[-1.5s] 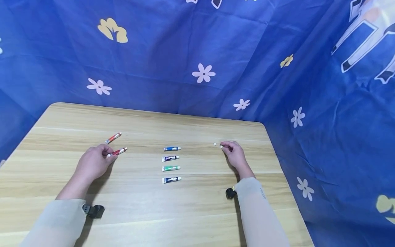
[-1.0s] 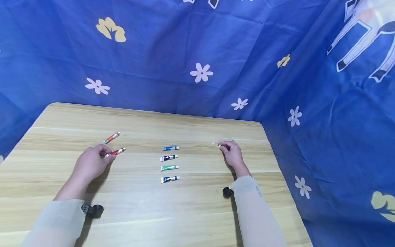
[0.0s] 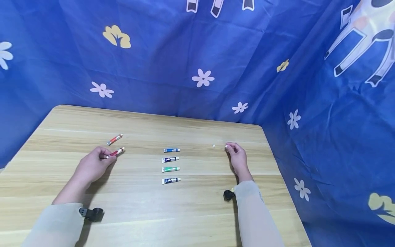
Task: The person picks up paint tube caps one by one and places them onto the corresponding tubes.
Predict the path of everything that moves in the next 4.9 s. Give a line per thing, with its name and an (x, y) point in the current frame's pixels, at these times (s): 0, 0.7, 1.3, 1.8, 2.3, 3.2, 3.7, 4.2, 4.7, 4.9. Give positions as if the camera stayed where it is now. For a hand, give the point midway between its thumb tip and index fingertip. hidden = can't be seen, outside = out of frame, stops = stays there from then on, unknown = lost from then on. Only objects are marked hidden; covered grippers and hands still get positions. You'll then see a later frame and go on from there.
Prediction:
red paint tube: (116, 153) (116, 154) (119, 156) (120, 157) (119, 158) (131, 162) (140, 162) (146, 164) (153, 167) (156, 168)
small white cap: (226, 146) (235, 145) (238, 146) (239, 146) (241, 149) (232, 152) (220, 153) (204, 156) (192, 160) (186, 164)
left hand: (100, 157) (101, 158) (103, 158) (105, 161) (104, 161) (114, 163) (124, 164) (131, 166) (138, 169) (141, 169)
right hand: (216, 145) (225, 145) (228, 145) (229, 146) (232, 150) (222, 151) (210, 153) (194, 156) (181, 161) (175, 163)

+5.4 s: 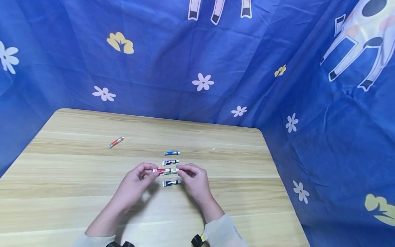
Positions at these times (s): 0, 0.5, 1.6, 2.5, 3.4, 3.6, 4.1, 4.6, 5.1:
red paint tube: (162, 171) (164, 172) (167, 174) (166, 174) (167, 178) (166, 181) (169, 189) (170, 195) (170, 194)
small white cap: (177, 169) (174, 171) (178, 174) (177, 173) (176, 178) (176, 180) (178, 187) (179, 193) (179, 193)
left hand: (147, 172) (149, 173) (152, 175) (151, 174) (151, 179) (152, 184) (154, 192) (156, 198) (155, 197)
right hand: (166, 170) (163, 172) (168, 174) (165, 174) (165, 179) (166, 180) (169, 181) (183, 171) (195, 165)

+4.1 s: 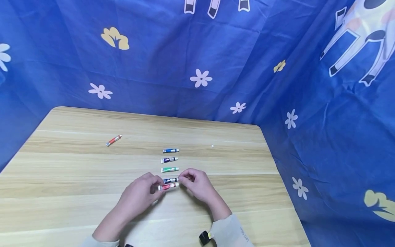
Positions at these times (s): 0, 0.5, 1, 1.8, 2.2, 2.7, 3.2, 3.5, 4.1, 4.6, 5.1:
orange paint tube: (114, 141) (114, 141) (114, 141) (114, 141) (114, 141) (114, 141) (114, 141) (114, 141) (114, 137) (112, 138) (105, 145)
left hand: (153, 191) (155, 196) (154, 196) (155, 197) (155, 196) (132, 167) (105, 146) (96, 140) (93, 135) (93, 141) (87, 147)
right hand: (168, 180) (182, 169) (194, 163) (205, 150) (203, 145) (201, 143) (200, 143) (200, 144) (203, 143) (204, 144) (208, 142)

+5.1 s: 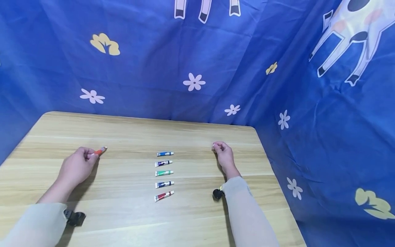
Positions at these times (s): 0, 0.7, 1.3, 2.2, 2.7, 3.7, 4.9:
orange paint tube: (100, 152) (100, 158) (129, 162) (152, 168) (157, 168) (160, 170) (164, 174)
small white cap: (214, 146) (227, 142) (204, 145) (172, 162) (168, 166) (171, 168) (174, 172)
left hand: (82, 154) (84, 162) (114, 166) (137, 170) (142, 170) (144, 171) (151, 176)
right hand: (204, 145) (216, 140) (193, 146) (160, 164) (156, 167) (161, 166) (163, 173)

